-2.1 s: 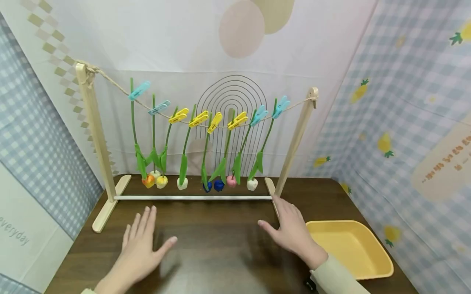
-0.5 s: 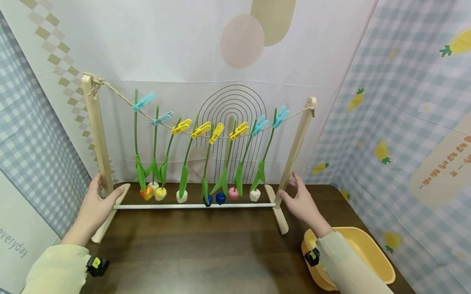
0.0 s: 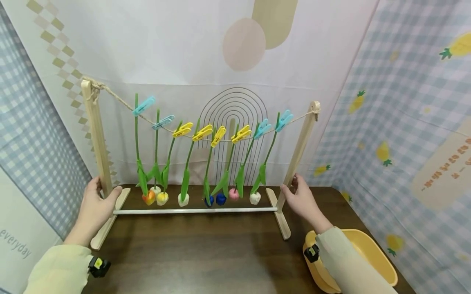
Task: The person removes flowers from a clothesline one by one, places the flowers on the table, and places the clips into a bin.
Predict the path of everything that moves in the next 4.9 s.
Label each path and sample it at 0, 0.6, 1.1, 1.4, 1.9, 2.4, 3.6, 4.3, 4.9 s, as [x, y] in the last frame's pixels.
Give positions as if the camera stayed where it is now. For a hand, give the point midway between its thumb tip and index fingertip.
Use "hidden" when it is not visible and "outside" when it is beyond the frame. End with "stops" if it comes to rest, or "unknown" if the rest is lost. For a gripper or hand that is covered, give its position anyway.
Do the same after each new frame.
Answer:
wooden clothesline rack: [197, 211] [197, 209] [196, 207] [196, 207] [197, 205] [196, 202] [197, 198] [196, 194] [195, 192]
pink tulip: [241, 170] [241, 170] [241, 169] [242, 172] [241, 170] [241, 169] [241, 167] [240, 163] [239, 159]
left hand: [112, 179] [107, 167] [107, 169] [106, 170] [107, 172] [106, 169] [107, 171] [107, 174] [108, 175]

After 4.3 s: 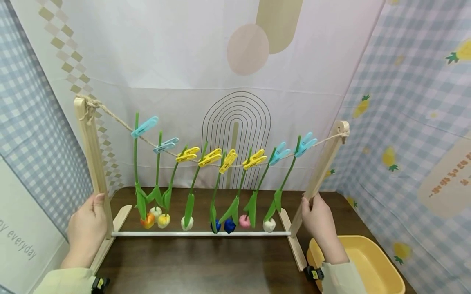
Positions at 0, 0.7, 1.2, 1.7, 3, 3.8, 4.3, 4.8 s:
white tulip: [278, 196] [278, 196] [279, 197] [279, 195] [279, 195] [289, 186] [281, 217] [284, 195]
right hand: [305, 196] [306, 198] [306, 198] [309, 214] [310, 137] [308, 141] [308, 147] [315, 145]

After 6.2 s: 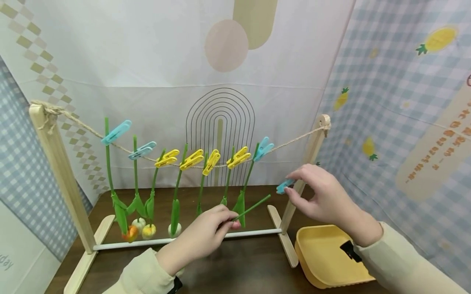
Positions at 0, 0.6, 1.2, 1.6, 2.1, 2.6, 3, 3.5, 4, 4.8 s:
white tulip: [240, 216] [218, 237] [210, 250] [205, 259] [200, 264] [197, 268] [194, 277] [194, 278] [194, 279] [197, 293]
light blue clothespin: [284, 186] [295, 212] [306, 220] [311, 227] [310, 232] [311, 240] [313, 245] [315, 248] stops
left hand: [239, 220] [220, 239] [209, 254] [207, 261] [201, 267] [197, 270] [194, 274] [193, 276] [194, 276] [215, 263]
right hand: [287, 185] [297, 209] [307, 221] [311, 227] [311, 232] [312, 238] [313, 243] [316, 246] [315, 244] [292, 204]

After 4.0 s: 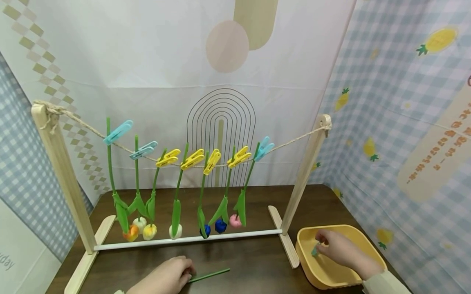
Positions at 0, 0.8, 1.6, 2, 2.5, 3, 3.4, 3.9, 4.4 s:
white tulip: [194, 280] [196, 293] stops
pink tulip: [242, 195] [242, 195] [242, 195] [242, 195] [242, 195] [242, 195] [242, 195] [247, 200] [249, 204]
light blue clothespin: [264, 148] [264, 148] [264, 148] [264, 148] [264, 148] [263, 150] [265, 154] [267, 161] [266, 161]
left hand: [194, 276] [216, 263] [228, 241] [230, 235] [235, 217] [247, 193] [253, 188] [255, 192] [255, 201]
right hand: [315, 244] [292, 205] [284, 184] [279, 180] [279, 164] [266, 146] [267, 146] [268, 155] [274, 162]

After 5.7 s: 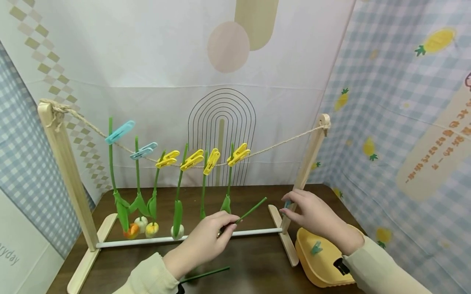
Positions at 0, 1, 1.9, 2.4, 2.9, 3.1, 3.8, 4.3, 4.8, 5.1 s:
pink tulip: [237, 221] [222, 239] [211, 256] [206, 265] [207, 263] [205, 263] [199, 270] [196, 271] [195, 274] [183, 282]
light blue clothespin: [288, 204] [305, 226] [300, 237] [299, 242] [300, 240] [306, 238] [315, 249] [319, 252] [319, 256] [322, 263]
left hand: [241, 224] [224, 242] [216, 260] [212, 265] [211, 266] [209, 267] [203, 276] [201, 278] [203, 276] [214, 255]
right hand: [283, 208] [299, 228] [298, 235] [298, 237] [302, 238] [306, 237] [315, 249] [316, 252] [318, 251] [299, 234]

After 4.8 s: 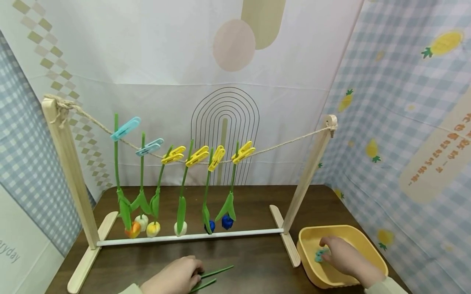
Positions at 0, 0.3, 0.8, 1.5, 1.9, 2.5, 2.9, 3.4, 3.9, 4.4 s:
pink tulip: [202, 277] [191, 284] stops
dark blue tulip: [231, 195] [231, 195] [231, 195] [231, 195] [231, 195] [231, 195] [239, 196] [238, 206] [235, 212] [234, 224]
yellow clothespin: [244, 152] [244, 152] [244, 152] [244, 152] [244, 152] [244, 154] [242, 157] [244, 165] [245, 166] [249, 170]
left hand: [205, 276] [216, 255] [219, 232] [227, 217] [230, 209] [235, 192] [241, 187] [245, 195] [243, 201] [242, 215]
right hand: [320, 252] [301, 235] [283, 204] [272, 172] [263, 157] [251, 150] [248, 152] [250, 165] [253, 169] [255, 174]

